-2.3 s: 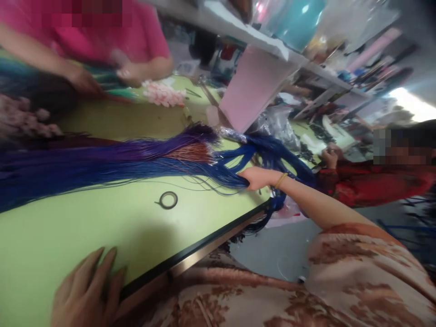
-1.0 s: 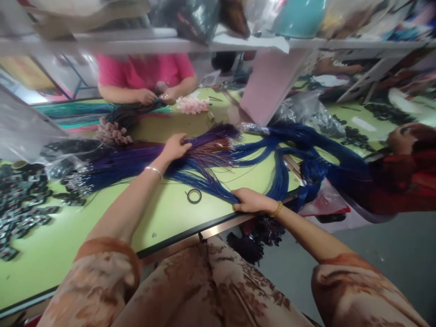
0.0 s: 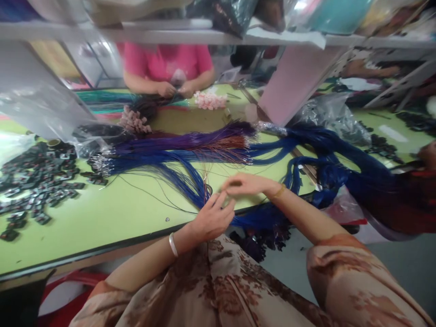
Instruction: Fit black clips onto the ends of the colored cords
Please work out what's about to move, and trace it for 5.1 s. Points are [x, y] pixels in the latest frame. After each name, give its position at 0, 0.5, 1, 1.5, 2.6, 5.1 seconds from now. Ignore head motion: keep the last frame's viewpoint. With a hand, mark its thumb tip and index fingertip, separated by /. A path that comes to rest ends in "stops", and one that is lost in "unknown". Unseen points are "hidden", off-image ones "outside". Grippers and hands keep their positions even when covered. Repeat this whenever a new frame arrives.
bundle of blue cords: [202, 202] [198, 205] [227, 195] [217, 167] [201, 169] [184, 176]
left hand: [229, 216]/[231, 212] [226, 220]/[225, 222] [216, 195]/[219, 189] [167, 171]/[170, 168] [166, 172]/[163, 159] [152, 158]/[141, 149]

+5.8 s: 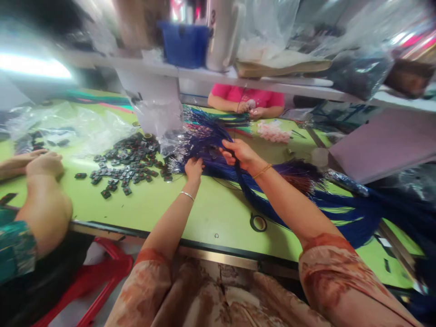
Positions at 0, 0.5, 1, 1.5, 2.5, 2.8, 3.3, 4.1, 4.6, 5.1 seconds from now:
bundle of blue cords: [262, 205] [263, 205] [264, 205] [260, 204] [256, 205] [255, 205] [254, 209] [254, 212] [254, 211] [252, 214]
left hand: [200, 158]/[198, 158] [202, 162]/[203, 171] [205, 158]/[205, 161] [193, 157]/[192, 156] [190, 156]/[188, 160] [189, 159]/[188, 159] [204, 168]/[200, 166] [198, 173]/[198, 173] [201, 169]/[198, 170] [197, 173]/[195, 174]

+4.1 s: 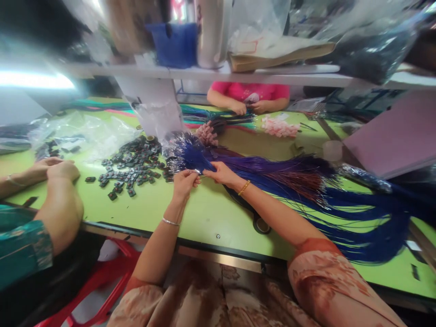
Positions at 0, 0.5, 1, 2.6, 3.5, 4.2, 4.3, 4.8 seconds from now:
bundle of blue cords: [255, 213] [256, 212] [254, 215] [259, 205] [257, 211] [256, 211] [259, 211] [280, 198]
left hand: [198, 173]/[198, 173] [201, 169]/[198, 170] [198, 174]/[196, 174] [179, 171]/[166, 165] [211, 175]/[209, 174] [203, 173]/[200, 174] [193, 172]/[192, 172] [206, 155]/[207, 159]
right hand: [201, 173]/[208, 173] [201, 171]/[210, 171] [199, 173]/[206, 175] [208, 160]/[214, 163] [205, 166]/[211, 168] [201, 167]/[209, 169] [205, 161]/[214, 164] [204, 177]/[204, 171]

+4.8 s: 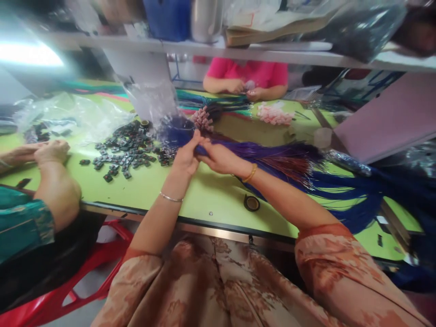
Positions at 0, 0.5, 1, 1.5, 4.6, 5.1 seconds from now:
bundle of blue cords: [267, 174] [266, 181] [247, 215] [241, 208] [234, 208] [235, 207]
left hand: [199, 135]/[200, 139] [175, 143]/[176, 146] [178, 153]/[181, 155] [178, 155]/[180, 155] [186, 148]/[183, 154] [173, 148]/[169, 159]
right hand: [196, 156]/[197, 151] [229, 182]/[228, 182] [254, 222]/[251, 220] [202, 161]/[199, 162] [199, 138]/[200, 134] [196, 135]/[197, 134]

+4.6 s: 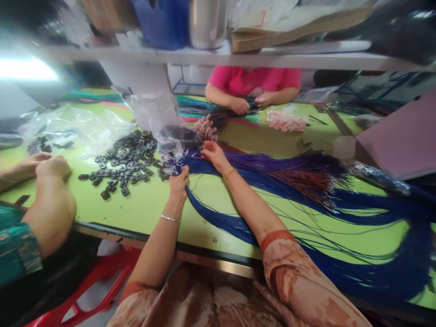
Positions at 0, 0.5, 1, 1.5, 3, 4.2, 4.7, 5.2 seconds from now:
bundle of blue cords: [242, 229] [243, 231] [247, 234] [275, 235] [262, 233] stops
bundle of purple cords: [252, 162] [252, 162] [252, 162] [252, 162] [262, 159] [252, 159] [247, 156] [264, 159]
left hand: [188, 164]/[185, 170] [172, 168]/[169, 178] [131, 192]/[143, 202] [165, 229]/[149, 210] [210, 173]/[210, 164] [210, 169]/[204, 158] [210, 167]/[197, 155] [212, 168]/[212, 161]
right hand: [203, 151]/[204, 146] [199, 149]/[200, 147] [220, 239]/[209, 226] [255, 232]/[244, 225] [219, 159]/[219, 158] [194, 150]/[200, 150] [195, 146]/[205, 148] [219, 145]/[218, 141]

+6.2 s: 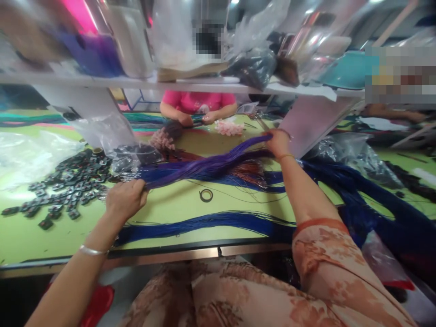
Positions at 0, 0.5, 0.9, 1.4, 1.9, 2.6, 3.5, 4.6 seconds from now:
bundle of purple cords: [204, 164] [206, 153] [203, 178] [201, 200] [200, 202] [193, 208] [192, 216] [190, 215]
left hand: [143, 187]/[139, 191] [129, 179]/[126, 181] [134, 202]/[134, 202] [135, 211]/[131, 211] [212, 205]/[207, 190] [264, 193]/[255, 189] [266, 218]/[263, 217] [268, 221]/[262, 203]

